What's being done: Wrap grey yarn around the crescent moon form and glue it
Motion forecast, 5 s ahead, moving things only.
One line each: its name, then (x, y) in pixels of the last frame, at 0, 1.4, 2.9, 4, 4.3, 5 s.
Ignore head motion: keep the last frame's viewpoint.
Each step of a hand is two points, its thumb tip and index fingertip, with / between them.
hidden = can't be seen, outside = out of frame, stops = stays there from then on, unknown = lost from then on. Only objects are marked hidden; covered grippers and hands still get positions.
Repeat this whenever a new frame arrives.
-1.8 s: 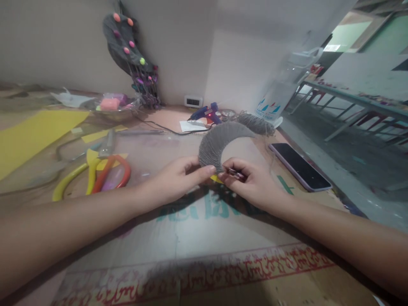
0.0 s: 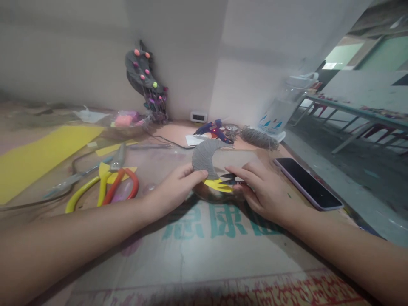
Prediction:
yellow crescent moon wrapped in grey yarn: (203, 159) (207, 163) (212, 169) (220, 202) (212, 181) (211, 165)
small thread snips: (235, 178) (229, 183) (239, 189) (242, 195) (248, 194) (246, 187)
left hand: (210, 170)/(217, 174) (213, 175)/(210, 185) (222, 189)/(220, 194) (225, 195)/(236, 190) (223, 191)/(226, 190) (219, 183)/(211, 196)
right hand: (236, 185)/(226, 170) (235, 186)/(223, 179) (223, 192)/(223, 191) (228, 197)/(226, 187) (229, 192)/(230, 201) (224, 185)/(233, 198)

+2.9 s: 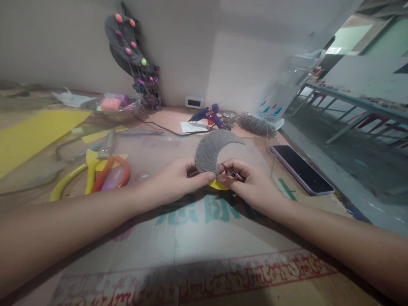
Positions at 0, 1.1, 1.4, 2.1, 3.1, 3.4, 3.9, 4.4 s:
yellow crescent moon wrapped in grey yarn: (207, 155) (215, 188) (207, 167) (205, 151) (203, 150) stops
small thread snips: (235, 175) (237, 181) (243, 179) (242, 172) (238, 173) (235, 168) (225, 178) (224, 179)
left hand: (216, 175)/(215, 181) (220, 180)/(231, 176) (218, 177)/(221, 176) (214, 169)/(206, 182) (212, 162)/(201, 182) (211, 161)/(195, 182) (211, 164)/(189, 184) (212, 165)/(189, 183)
right hand: (218, 178)/(218, 177) (223, 183)/(221, 173) (224, 178)/(225, 186) (219, 171)/(228, 184) (218, 174)/(227, 185) (231, 175)/(222, 163) (226, 179)/(221, 175) (224, 180)/(221, 175)

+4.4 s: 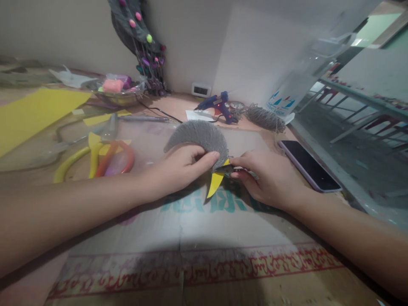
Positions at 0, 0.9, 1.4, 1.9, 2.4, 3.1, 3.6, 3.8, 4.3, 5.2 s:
yellow crescent moon wrapped in grey yarn: (210, 139) (210, 142) (210, 141) (209, 141) (210, 144) (210, 141) (215, 139) (222, 138) stops
small thread snips: (231, 170) (231, 170) (232, 169) (229, 172) (228, 174) (239, 166) (246, 166) (250, 163) (250, 162) (247, 167)
left hand: (221, 155)/(196, 172) (220, 156)/(198, 173) (220, 154)/(196, 172) (220, 156)/(195, 173) (220, 158)/(196, 174) (220, 154)/(196, 172) (223, 156)/(205, 175) (224, 164)/(208, 175) (218, 170)/(210, 174) (223, 166)/(210, 173)
right hand: (232, 171)/(228, 166) (232, 172)/(229, 168) (234, 172)/(230, 165) (231, 175)/(228, 168) (230, 176)/(227, 172) (236, 173)/(233, 165) (226, 166)/(232, 178) (229, 162)/(238, 177) (227, 164)/(238, 176) (225, 166)/(240, 180)

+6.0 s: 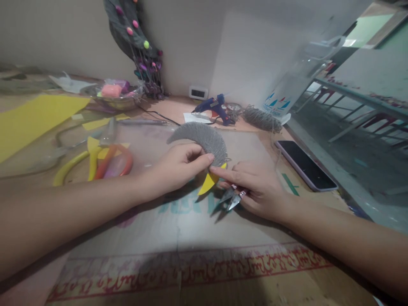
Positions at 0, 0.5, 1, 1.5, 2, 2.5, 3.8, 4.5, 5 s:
small thread snips: (237, 198) (233, 204) (232, 168) (228, 170) (227, 170) (225, 170) (225, 172) (232, 168) (243, 169)
left hand: (214, 155)/(195, 170) (212, 152)/(195, 169) (213, 155)/(195, 169) (212, 155)/(196, 170) (212, 155)/(196, 171) (213, 156)/(199, 174) (215, 157)/(197, 172) (214, 156)/(196, 171) (219, 157)/(204, 172)
right hand: (226, 185)/(210, 172) (223, 191)/(216, 187) (232, 174)/(221, 163) (230, 171)/(224, 168) (229, 172)/(225, 167) (230, 173)/(225, 166) (228, 175)/(225, 169) (230, 175)/(228, 166) (223, 166)/(235, 180)

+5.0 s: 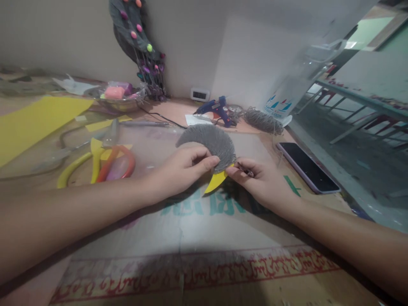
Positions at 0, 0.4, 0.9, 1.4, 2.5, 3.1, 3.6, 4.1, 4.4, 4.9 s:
yellow crescent moon wrapped in grey yarn: (219, 144) (219, 143) (222, 138) (217, 143) (215, 143) (212, 142) stops
small thread snips: (245, 171) (248, 166) (254, 162) (248, 167) (253, 166) (252, 157) (236, 164) stops
left hand: (221, 159)/(206, 174) (221, 165)/(211, 178) (218, 162)/(217, 169) (219, 171)/(208, 177) (218, 163)/(202, 174) (216, 160)/(211, 171) (216, 162)/(205, 173) (216, 161)/(208, 172) (216, 160)/(207, 172) (217, 164)/(211, 173)
right hand: (225, 168)/(237, 182) (228, 164)/(233, 176) (233, 159)/(235, 170) (227, 166)/(231, 176) (231, 162)/(231, 159) (240, 164)/(234, 152) (236, 168)/(229, 160) (236, 167)/(229, 162) (237, 166)/(230, 160) (236, 167)/(230, 164)

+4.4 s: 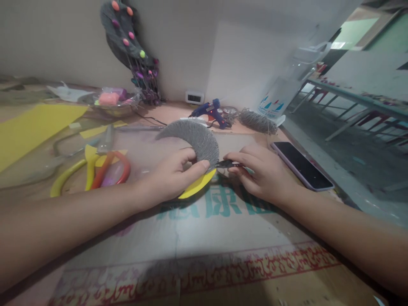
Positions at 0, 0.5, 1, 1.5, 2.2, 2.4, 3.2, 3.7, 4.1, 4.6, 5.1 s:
yellow crescent moon wrapped in grey yarn: (204, 144) (204, 145) (204, 144) (206, 145) (205, 144) (205, 144) (213, 148) (215, 149) (216, 146) (212, 146) (212, 149)
small thread snips: (231, 163) (231, 166) (235, 160) (229, 167) (242, 149) (252, 156) (247, 161) (250, 157) (245, 167) stops
left hand: (210, 163)/(202, 175) (211, 166)/(206, 175) (212, 163)/(207, 173) (211, 164)/(201, 176) (212, 162)/(201, 175) (213, 160)/(195, 174) (219, 175)/(199, 182) (215, 167)/(201, 182) (214, 171)/(202, 181) (214, 165)/(200, 176) (216, 169)/(195, 180)
right hand: (231, 168)/(225, 161) (230, 169)/(224, 166) (234, 166)/(227, 160) (229, 171)/(223, 164) (237, 156)/(233, 150) (232, 152)/(232, 154) (226, 160)/(227, 168) (229, 155)/(231, 166) (222, 165)/(226, 170) (225, 166)/(222, 173) (223, 165)/(223, 171)

